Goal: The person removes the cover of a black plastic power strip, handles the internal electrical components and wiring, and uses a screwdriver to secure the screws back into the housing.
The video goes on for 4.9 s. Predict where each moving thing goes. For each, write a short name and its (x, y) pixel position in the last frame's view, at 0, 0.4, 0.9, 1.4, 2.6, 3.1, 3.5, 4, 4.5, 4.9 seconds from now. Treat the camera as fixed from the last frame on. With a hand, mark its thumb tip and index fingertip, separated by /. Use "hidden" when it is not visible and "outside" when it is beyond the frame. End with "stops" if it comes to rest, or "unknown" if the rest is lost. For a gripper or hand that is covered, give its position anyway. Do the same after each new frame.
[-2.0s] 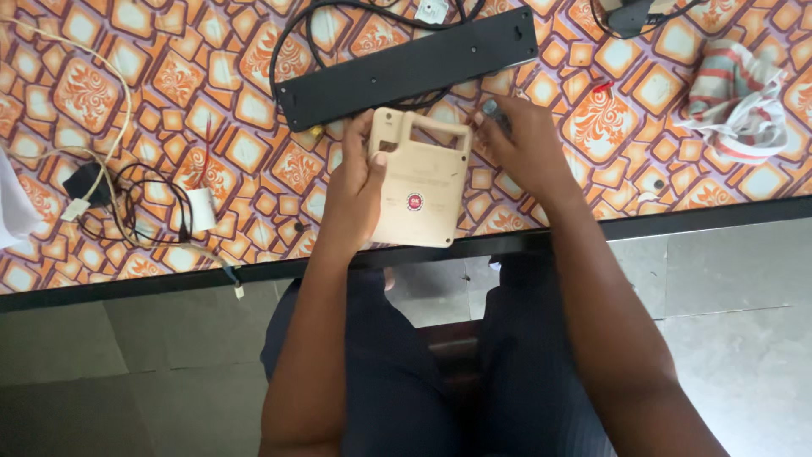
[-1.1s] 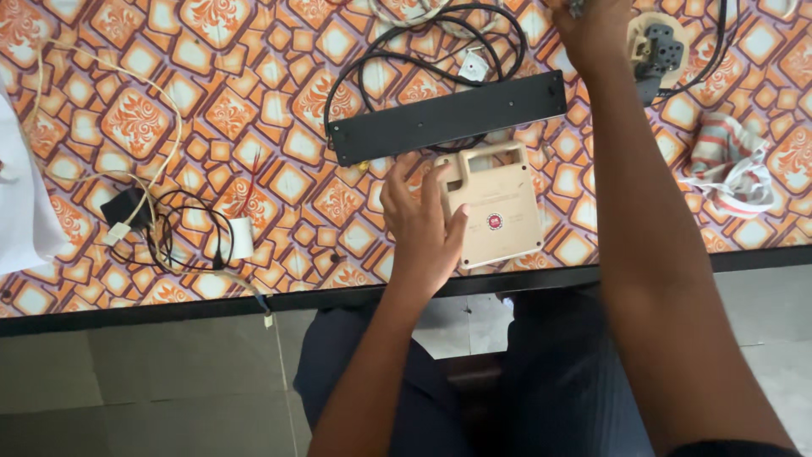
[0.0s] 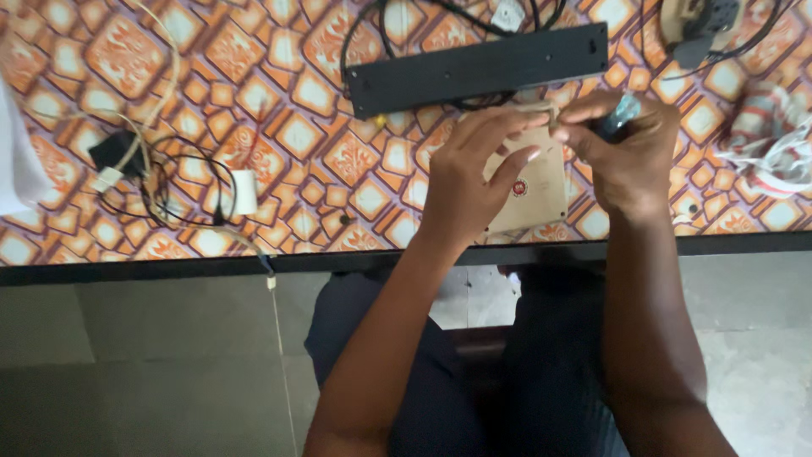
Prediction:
beige plastic casing half: (523, 178) (520, 162) (543, 155) (540, 148) (527, 138) (346, 156) (230, 170) (176, 204) (244, 208) (244, 208)
black power strip: (478, 70) (478, 70) (478, 70) (478, 70) (478, 70) (478, 70) (478, 70) (478, 70) (490, 109) (499, 142)
translucent blue screwdriver: (618, 117) (627, 110) (717, 120) (722, 117) (696, 115) (685, 113) (598, 121) (636, 107) (711, 93) (694, 95)
left hand: (539, 150)/(542, 115) (522, 244)/(548, 158) (467, 181)/(463, 112) (409, 178)/(448, 127) (415, 163)/(457, 130) (391, 108)/(330, 63) (269, 123)/(189, 109) (269, 139)/(217, 99) unknown
right hand: (552, 129)/(567, 125) (576, 113)/(588, 111) (661, 112)/(668, 115) (657, 110)/(670, 104) (635, 116)/(646, 118) (639, 115)/(649, 112) (556, 122)/(570, 117) (588, 105)/(601, 107) (664, 98)/(672, 91) (647, 97)/(665, 98)

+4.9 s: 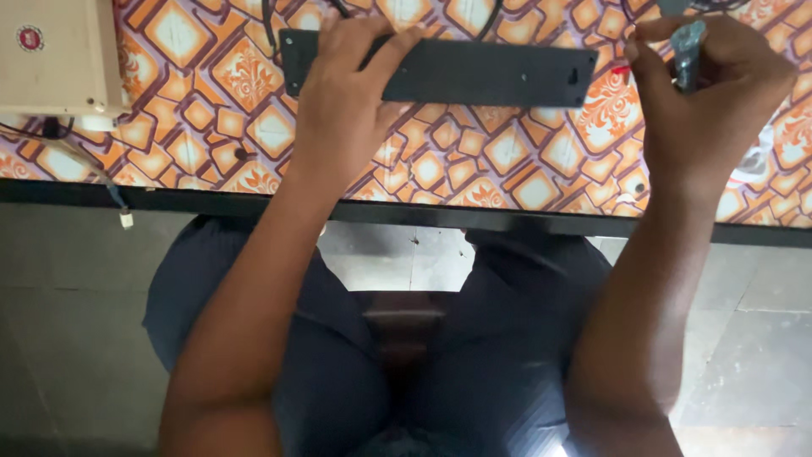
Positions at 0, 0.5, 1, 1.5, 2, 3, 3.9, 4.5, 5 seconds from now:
black power strip: (438, 71) (356, 94) (362, 118) (391, 142) (419, 125) (488, 105) (478, 103) (464, 107) (453, 119)
translucent blue screwdriver: (686, 53) (574, 83) (495, 99) (485, 101) (658, 17) (544, 91) (530, 98) (531, 94) (528, 90)
left hand: (407, 108)/(416, 27) (363, 123)/(354, 16) (387, 112)/(379, 66) (406, 44)/(452, 40) (449, 53)/(455, 39) (477, 132)/(480, 63) (478, 131)/(477, 61) (478, 133)/(476, 63) (497, 105)/(508, 78)
right hand: (631, 49)/(652, 52) (544, 91)/(542, 74) (471, 104)/(465, 90) (456, 100)/(452, 82) (630, 25)/(623, 32) (547, 92)/(565, 76) (534, 97)/(540, 89) (512, 102)/(545, 97) (515, 101)/(548, 101)

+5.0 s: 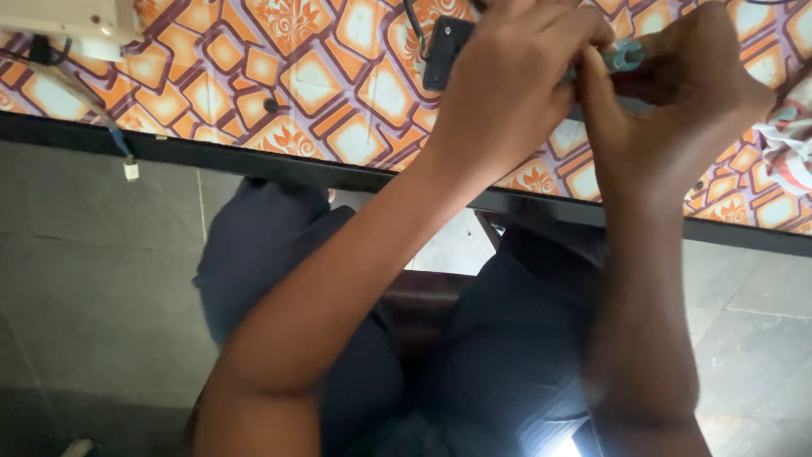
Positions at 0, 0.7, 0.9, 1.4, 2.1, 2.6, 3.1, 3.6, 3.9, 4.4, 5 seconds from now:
black power strip: (574, 76) (594, 83) (598, 84) (602, 94) (587, 90) stops
translucent blue screwdriver: (617, 57) (600, 60) (605, 60) (597, 72) (593, 70) (592, 71) (581, 65) (598, 61) (614, 53) (571, 72) (621, 44)
left hand: (570, 72)/(596, 40) (593, 76)/(592, 44) (591, 79)/(602, 37) (628, 77)/(624, 41) (590, 76)/(608, 32) (609, 91)/(606, 50) (599, 66)/(589, 33) (587, 73)/(597, 41) (597, 69)/(593, 33) (606, 72)/(588, 44) (590, 62)/(596, 33)
right hand: (596, 69)/(641, 72) (645, 80)/(633, 51) (648, 77)/(650, 48) (633, 82)/(648, 61) (605, 87)/(621, 56) (628, 74)/(649, 70) (611, 86)/(620, 61) (644, 86)/(629, 64) (608, 91)/(638, 54) (597, 68)/(629, 59) (619, 75)/(631, 42)

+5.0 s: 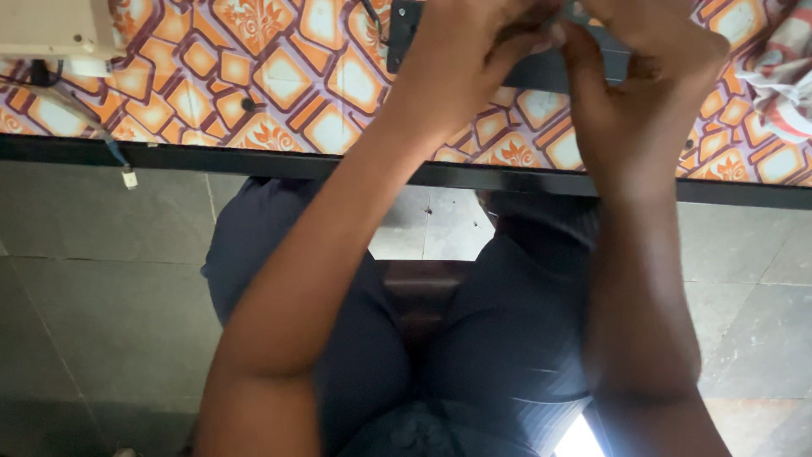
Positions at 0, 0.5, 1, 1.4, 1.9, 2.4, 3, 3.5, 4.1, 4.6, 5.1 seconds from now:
translucent blue screwdriver: (568, 15) (564, 14) (549, 31) (562, 19) (558, 31) (544, 38) (553, 43) (553, 37) (587, 34) (549, 39) (572, 35)
left hand: (549, 38)/(552, 9) (556, 55)/(538, 16) (542, 39)/(551, 12) (560, 41)/(547, 8) (563, 47)/(542, 15) (542, 59)/(547, 30) (566, 56)/(542, 26) (548, 56)/(558, 20) (568, 51)/(552, 30) (555, 56)/(563, 13) (554, 52)/(559, 14)
right hand: (574, 47)/(576, 12) (569, 36)/(592, 17) (590, 48)/(572, 23) (596, 56)/(591, 20) (583, 56)/(588, 33) (606, 62)/(570, 35) (576, 65)/(582, 36) (626, 62)/(574, 23) (585, 49)/(601, 24) (612, 60)/(589, 29) (603, 70)/(608, 32)

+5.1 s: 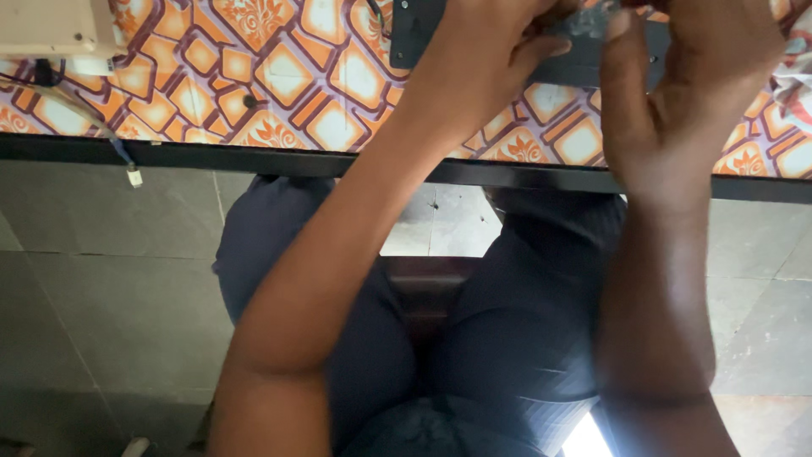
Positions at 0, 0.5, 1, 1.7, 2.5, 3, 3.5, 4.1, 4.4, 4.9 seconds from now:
translucent blue screwdriver: (586, 20) (585, 18) (577, 17) (568, 20) (580, 20) (591, 20) (559, 22) (578, 13) (567, 16) (577, 23)
left hand: (566, 40)/outside (580, 52)/(573, 10) (566, 40)/(553, 13) (575, 59)/(569, 5) (579, 41)/(552, 11) (577, 39)/(557, 14) (567, 37)/outside (584, 37)/(550, 15) (562, 42)/(552, 3) (564, 41)/(553, 11)
right hand: (619, 57)/(624, 16) (607, 43)/(621, 20) (617, 51)/(617, 29) (634, 55)/(614, 33) (607, 49)/(608, 23) (570, 39)/(608, 17) (619, 49)/(604, 35) (618, 47)/(603, 33) (629, 49)/(605, 40) (632, 67)/(586, 32)

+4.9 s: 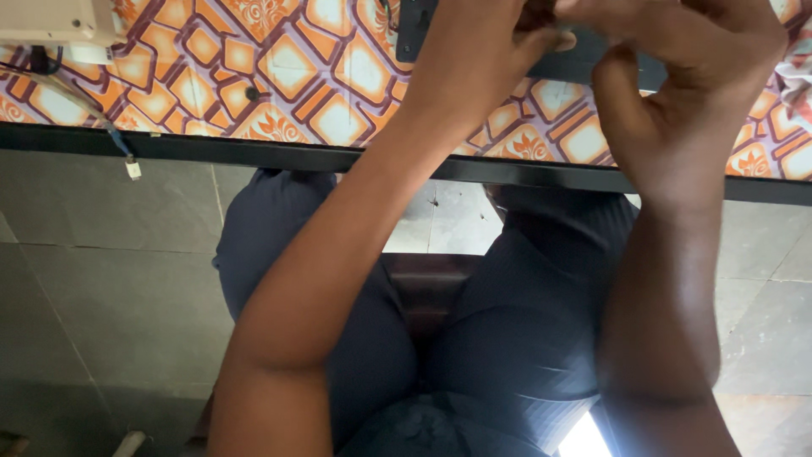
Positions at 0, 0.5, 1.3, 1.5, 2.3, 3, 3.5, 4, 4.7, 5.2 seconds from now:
black power strip: (577, 53) (577, 63) (561, 64) (570, 65) (572, 54) (578, 61) (570, 57) (578, 54) (574, 61) hidden
translucent blue screwdriver: (586, 19) (597, 25) (590, 19) (563, 33) (579, 15) (561, 22) (564, 20) (568, 19) (564, 21) (561, 23)
left hand: (572, 38)/(560, 7) (587, 42)/(559, 18) (573, 41)/(553, 17) (585, 40)/(556, 19) (558, 32)/(554, 6) (584, 42)/(581, 5) (587, 30)/(565, 7) (569, 41)/outside (583, 45)/(566, 8) unknown
right hand: (641, 64)/(596, 28) (597, 55)/(629, 20) (606, 56)/(619, 19) (599, 53)/(621, 20) (612, 45)/(624, 7) (596, 27)/(606, 22) (598, 42)/(626, 5) (614, 20)/(611, 2) (598, 36)/(634, 4) (604, 26)/(618, 5)

